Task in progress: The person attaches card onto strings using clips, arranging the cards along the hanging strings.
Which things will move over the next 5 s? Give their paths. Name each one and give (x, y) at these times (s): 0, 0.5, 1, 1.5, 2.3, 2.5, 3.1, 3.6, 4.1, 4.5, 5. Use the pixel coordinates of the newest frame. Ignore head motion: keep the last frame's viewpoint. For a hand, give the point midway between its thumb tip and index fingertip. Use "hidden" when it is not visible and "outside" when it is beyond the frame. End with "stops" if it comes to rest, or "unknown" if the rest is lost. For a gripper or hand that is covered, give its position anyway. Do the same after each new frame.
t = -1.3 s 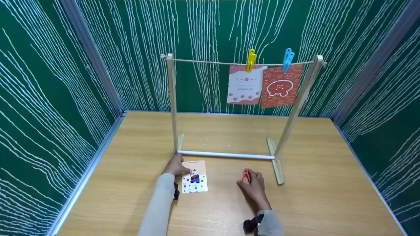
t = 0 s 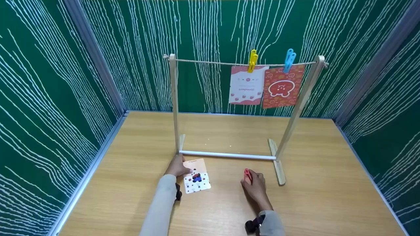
peach and white polka-dot card: (196, 176) (196, 177) (195, 178) (194, 173) (195, 170) (195, 167) (197, 148) (200, 124) (204, 106) (204, 96) (207, 86)
red clothespin: (247, 175) (247, 176) (245, 175) (244, 176) (238, 176) (236, 171) (232, 151) (226, 128) (222, 102) (222, 86) (220, 71)
left hand: (197, 165) (197, 166) (197, 166) (195, 159) (194, 156) (195, 153) (197, 135) (197, 113) (200, 94) (201, 83) (204, 72)
right hand: (254, 173) (254, 177) (254, 177) (255, 174) (248, 167) (246, 165) (241, 145) (236, 123) (234, 99) (236, 82) (235, 67)

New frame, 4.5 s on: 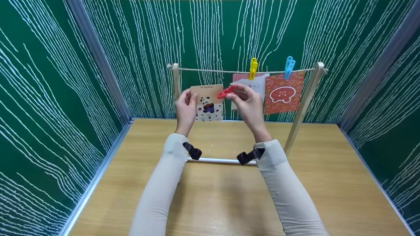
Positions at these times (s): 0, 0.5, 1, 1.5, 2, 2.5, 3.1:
peach and white polka-dot card: (207, 103) (210, 93) (211, 92) (210, 90) (209, 92) (208, 95) (210, 98)
red clothespin: (224, 93) (223, 79) (222, 70) (216, 70) (214, 72) (210, 75) (210, 76)
left hand: (204, 90) (207, 80) (208, 77) (206, 76) (207, 77) (207, 80) (208, 84)
right hand: (237, 89) (236, 75) (235, 66) (228, 65) (224, 63) (219, 66) (217, 68)

